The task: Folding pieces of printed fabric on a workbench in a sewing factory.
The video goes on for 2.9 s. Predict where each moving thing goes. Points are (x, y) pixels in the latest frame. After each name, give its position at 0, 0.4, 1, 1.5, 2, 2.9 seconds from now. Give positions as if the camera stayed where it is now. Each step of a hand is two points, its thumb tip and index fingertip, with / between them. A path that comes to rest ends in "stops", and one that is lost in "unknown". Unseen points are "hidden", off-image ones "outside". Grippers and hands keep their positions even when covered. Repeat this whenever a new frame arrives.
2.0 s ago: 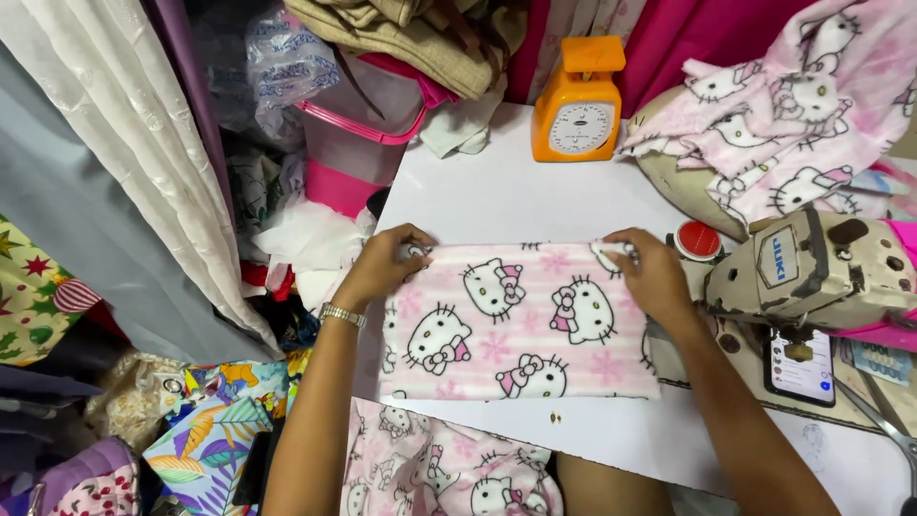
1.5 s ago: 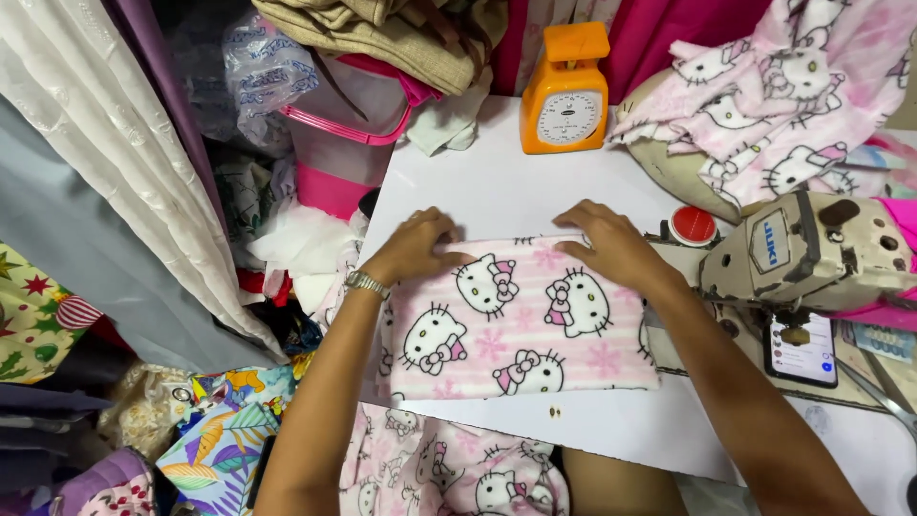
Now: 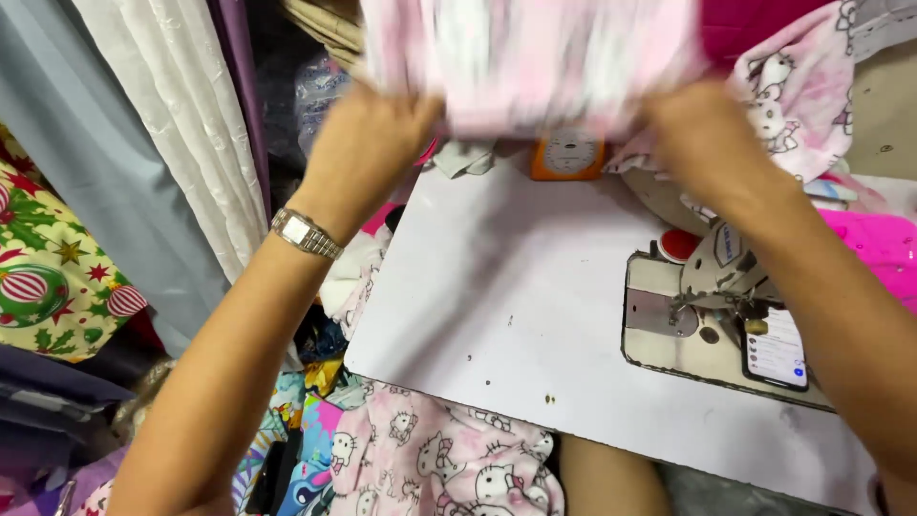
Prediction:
pink Hello Kitty fleece rectangle: (530, 60) (512, 260) (522, 262) (512, 264) (512, 283) (514, 290)
left hand: (413, 135)/(411, 134) (423, 203)/(430, 188) (387, 196)/(417, 188) (412, 294)/(430, 280) (503, 279)/(496, 247) (531, 288)/(526, 250)
right hand: (665, 119)/(654, 118) (624, 197)/(603, 185) (633, 186)/(633, 182) (607, 300)/(593, 284) (501, 274)/(508, 242) (530, 272)/(533, 238)

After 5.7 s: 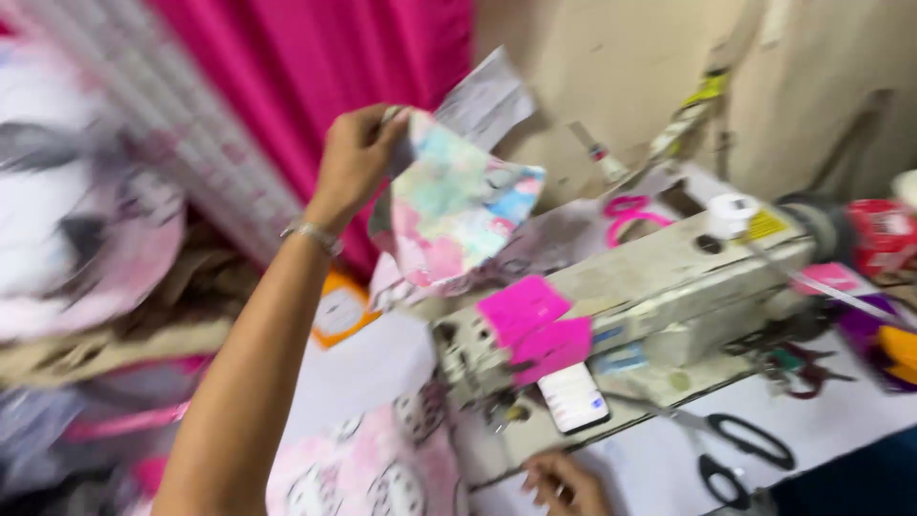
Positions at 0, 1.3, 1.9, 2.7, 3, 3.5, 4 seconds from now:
pastel multicolor printed fabric piece: (451, 198) outside outside (338, 507) (333, 507) (345, 496) (346, 493)
left hand: (413, 121)/(412, 133) outside (205, 514)/(219, 474) (218, 510)/(209, 508) outside/(216, 515) outside/(231, 499) outside/(237, 492)
right hand: (533, 475)/(523, 464) outside/(278, 509) (403, 465)/(399, 451) (398, 441)/(404, 396) (413, 458)/(399, 452) (404, 457)/(416, 422) (405, 468)/(414, 431)

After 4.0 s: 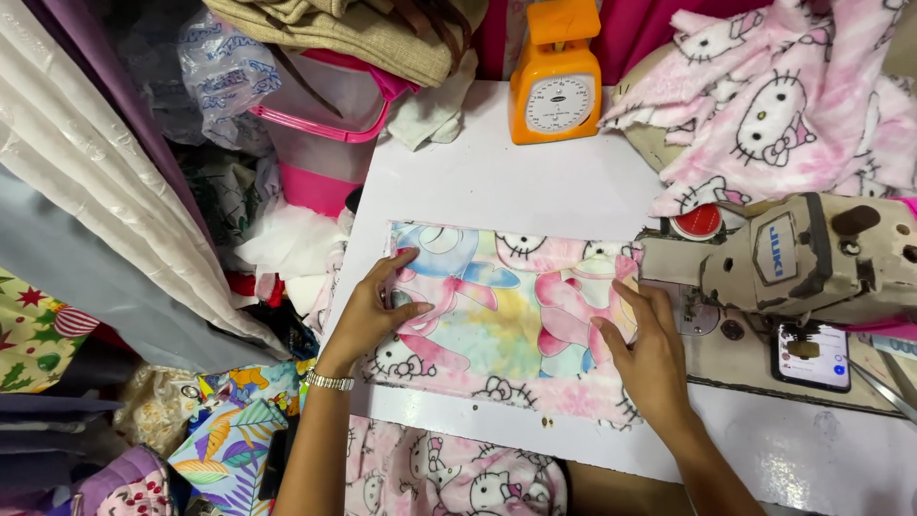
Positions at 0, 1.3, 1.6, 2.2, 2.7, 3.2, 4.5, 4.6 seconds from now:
left hand: (430, 310)/(416, 252) (518, 302)/(506, 247) (515, 304)/(497, 245) (376, 272)/(374, 263) (370, 317)/(360, 311) (388, 314)/(348, 289) (371, 287)/(380, 278) (369, 286)/(375, 278)
right hand: (598, 320)/(618, 289) (559, 323)/(574, 279) (550, 331)/(576, 280) (473, 391)/(465, 360) (462, 372)/(451, 359) (459, 372)/(447, 365) stops

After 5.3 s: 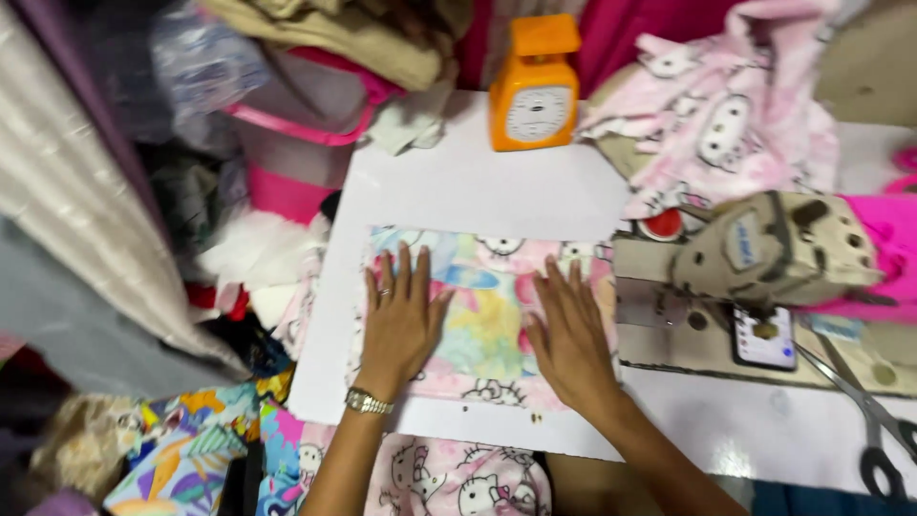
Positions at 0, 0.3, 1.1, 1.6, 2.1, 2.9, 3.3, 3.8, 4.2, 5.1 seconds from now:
pink Hello Kitty fleece rectangle: (484, 365) (484, 365) (484, 365) (484, 365) (484, 365) (484, 365) (484, 365) (484, 365) (484, 365) (485, 291)
left hand: (453, 291)/(426, 250) (458, 298)/(438, 252) (526, 314)/(511, 257) (527, 313)/(518, 259) (410, 262)/(403, 238) (378, 336)/(374, 316) unknown
right hand: (528, 319)/(531, 280) (518, 331)/(533, 283) (605, 348)/(621, 315) (610, 372)/(614, 343) (634, 347)/(654, 307) (543, 380)/(535, 350) (571, 241)/(569, 237) outside (519, 363)/(509, 308) (489, 157)/(472, 150)

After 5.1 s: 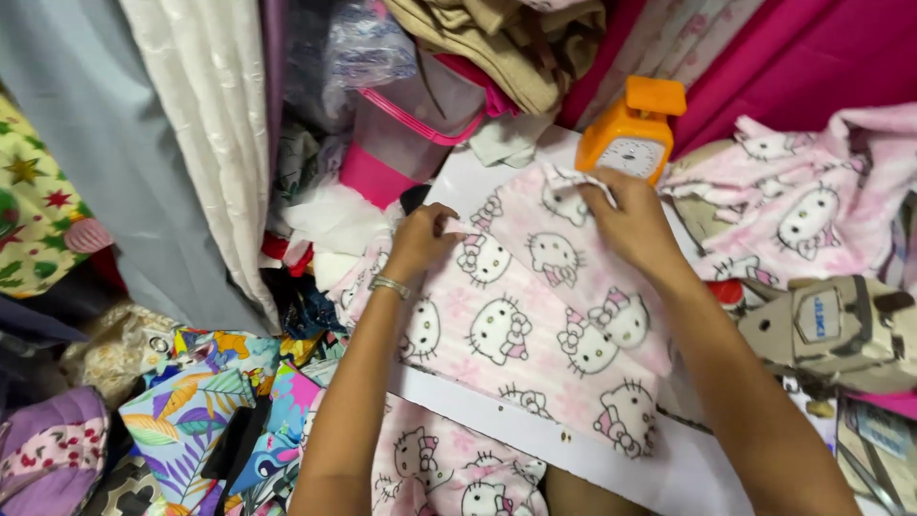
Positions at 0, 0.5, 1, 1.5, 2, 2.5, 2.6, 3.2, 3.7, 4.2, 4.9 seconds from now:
pink Hello Kitty fleece rectangle: (533, 308) (563, 281) (560, 290) (550, 319) (544, 332) (547, 314) (547, 318) (547, 317) (553, 315) stops
left hand: (458, 239)/(454, 219) (496, 207)/(487, 181) (474, 247)/(466, 225) (459, 279)/(449, 240) (514, 186)/(497, 166) (503, 154)/(501, 153) (504, 157)/(503, 156) (468, 281)/(469, 259) (455, 291)/(448, 270) (458, 271)/(440, 240) (467, 280)/(447, 249)
right hand: (584, 184)/(569, 175) (575, 123)/(565, 111) (658, 294)/(656, 289) (659, 358)/(682, 324) (653, 258)/(655, 248) (690, 215)/(698, 214) (685, 217)/(693, 212) (638, 343)/(642, 328) (652, 358)/(657, 345) (661, 368)/(676, 350) (664, 375)/(668, 352)

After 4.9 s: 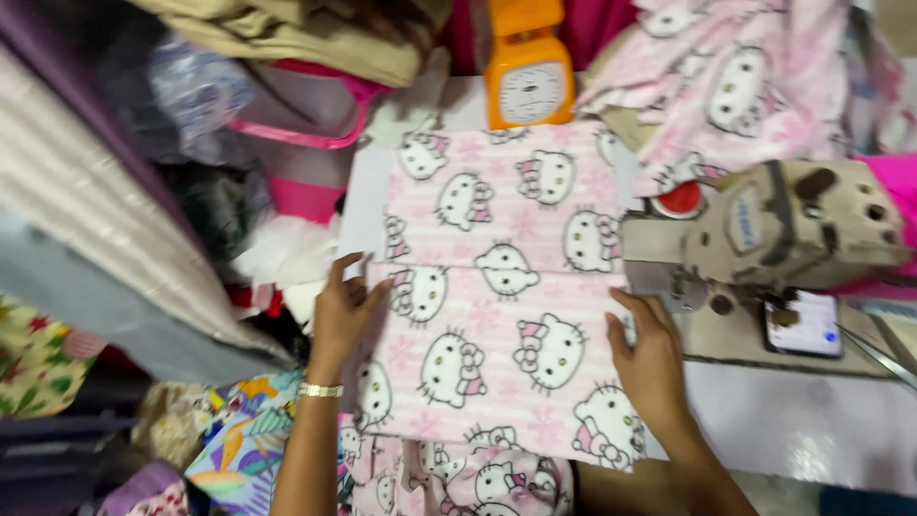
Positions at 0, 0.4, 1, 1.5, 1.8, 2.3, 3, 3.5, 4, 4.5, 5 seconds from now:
pink Hello Kitty fleece rectangle: (502, 290) (497, 290) (501, 283) (501, 283) (501, 283) (501, 283) (513, 291) (494, 290) (485, 348) (474, 362) (484, 355)
left hand: (389, 283)/(363, 258) (386, 289)/(349, 251) (457, 303)/(435, 251) (421, 283)/(404, 235) (454, 303)/(439, 249) (476, 310)/(472, 267) (415, 134)/(422, 113) (387, 129)/(381, 128) (334, 311)/(339, 302) (327, 423)/(334, 406) (353, 425)/(358, 413)
right hand: (613, 316)/(612, 290) (606, 321)/(609, 285) (536, 340)/(569, 289) (538, 333)/(585, 275) (521, 358)/(562, 297) (572, 344)/(612, 289) (599, 145)/(592, 129) (617, 150)/(609, 142) (634, 339)/(624, 320) (628, 418)/(615, 407) (611, 440)/(597, 423)

